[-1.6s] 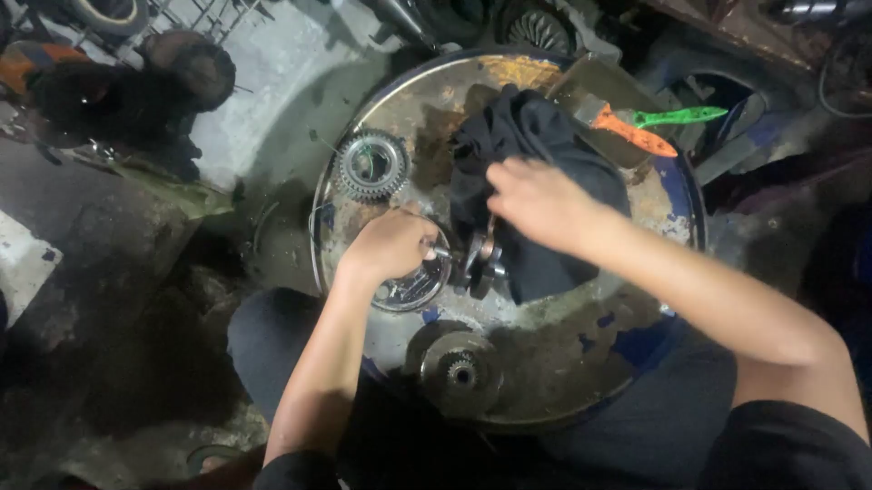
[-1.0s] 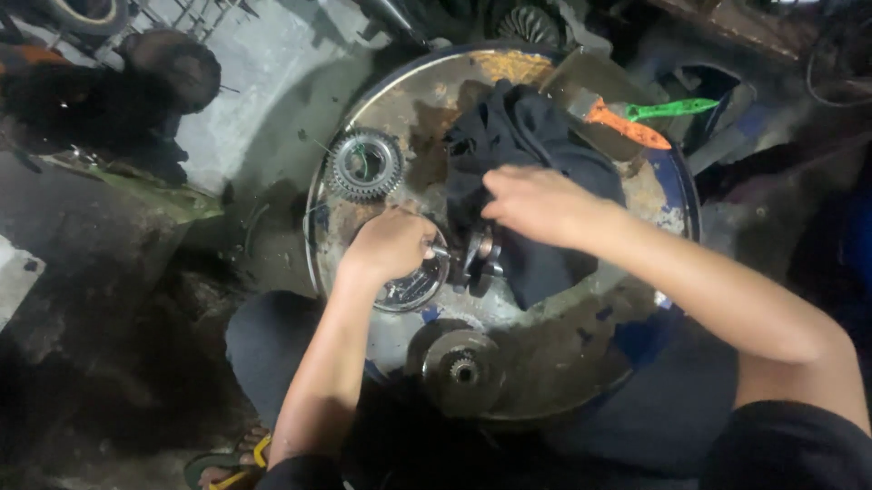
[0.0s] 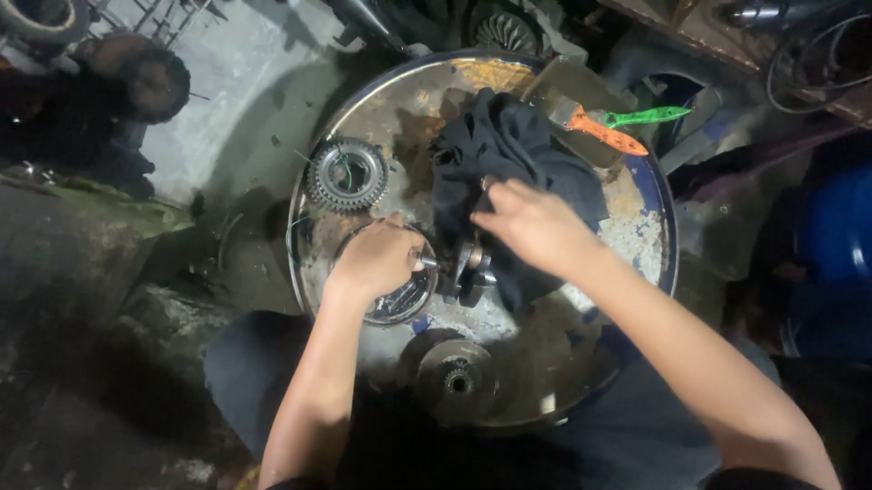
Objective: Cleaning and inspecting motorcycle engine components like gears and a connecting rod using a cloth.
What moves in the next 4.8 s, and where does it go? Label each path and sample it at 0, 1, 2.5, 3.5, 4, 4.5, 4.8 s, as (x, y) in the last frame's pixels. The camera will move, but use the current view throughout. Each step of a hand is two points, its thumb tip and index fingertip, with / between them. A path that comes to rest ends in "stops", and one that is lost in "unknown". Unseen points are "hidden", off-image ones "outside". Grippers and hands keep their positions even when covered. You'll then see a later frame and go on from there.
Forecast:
right hand: (481, 224)/(485, 222) (518, 238)/(484, 211) (514, 271)/(476, 236) (504, 279)/(473, 242) (500, 305)/(472, 248) (491, 296)/(478, 243) (479, 321)/(467, 268)

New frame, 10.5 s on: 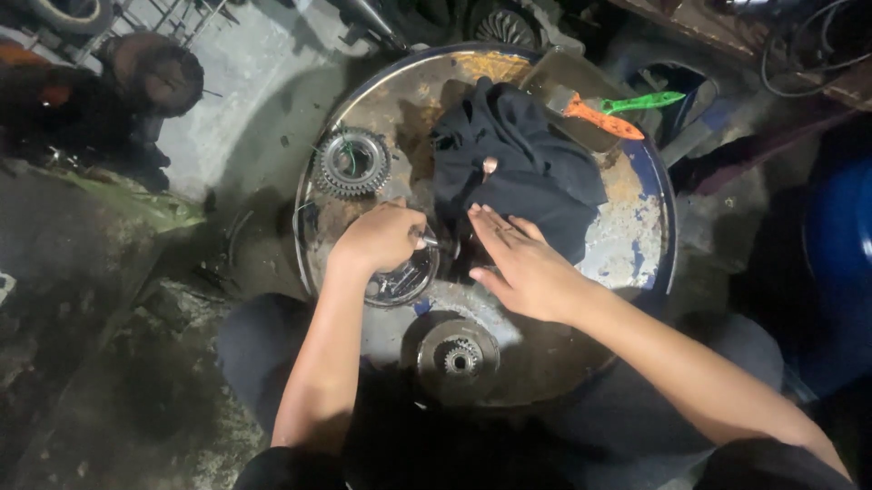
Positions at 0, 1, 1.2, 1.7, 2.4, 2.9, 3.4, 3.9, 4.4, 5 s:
right hand: (476, 274)/(474, 214) (476, 298)/(474, 236) (481, 281)/(476, 226) (484, 276)/(477, 229) (483, 293)/(472, 234) (476, 282)/(471, 225) (475, 287)/(469, 226) (473, 280)/(468, 219) (473, 285)/(465, 223) (471, 287)/(464, 226)

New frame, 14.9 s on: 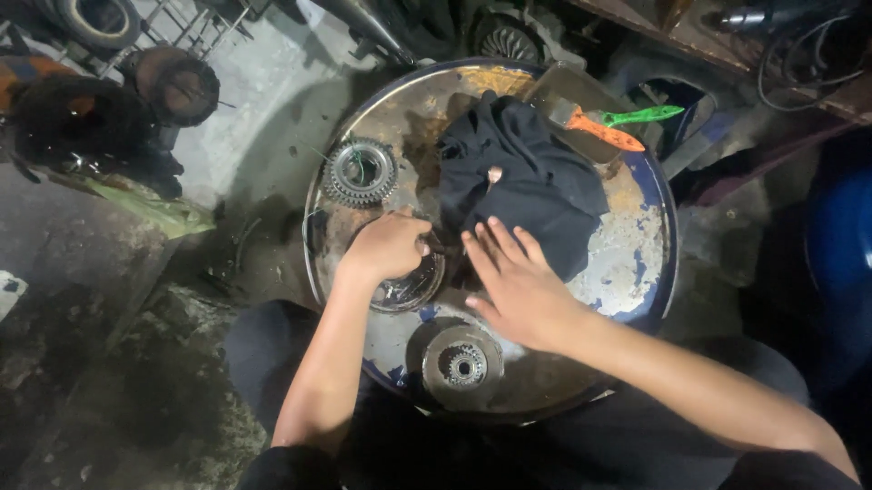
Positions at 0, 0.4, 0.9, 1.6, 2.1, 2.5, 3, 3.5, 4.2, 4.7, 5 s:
right hand: (467, 299)/(465, 236) (472, 293)/(464, 236) (478, 292)/(476, 234) (492, 284)/(486, 223) (478, 258)/(484, 200) (466, 264)/(475, 196) (475, 234)/(478, 176) (472, 250)/(454, 200) (471, 243)/(458, 203) stops

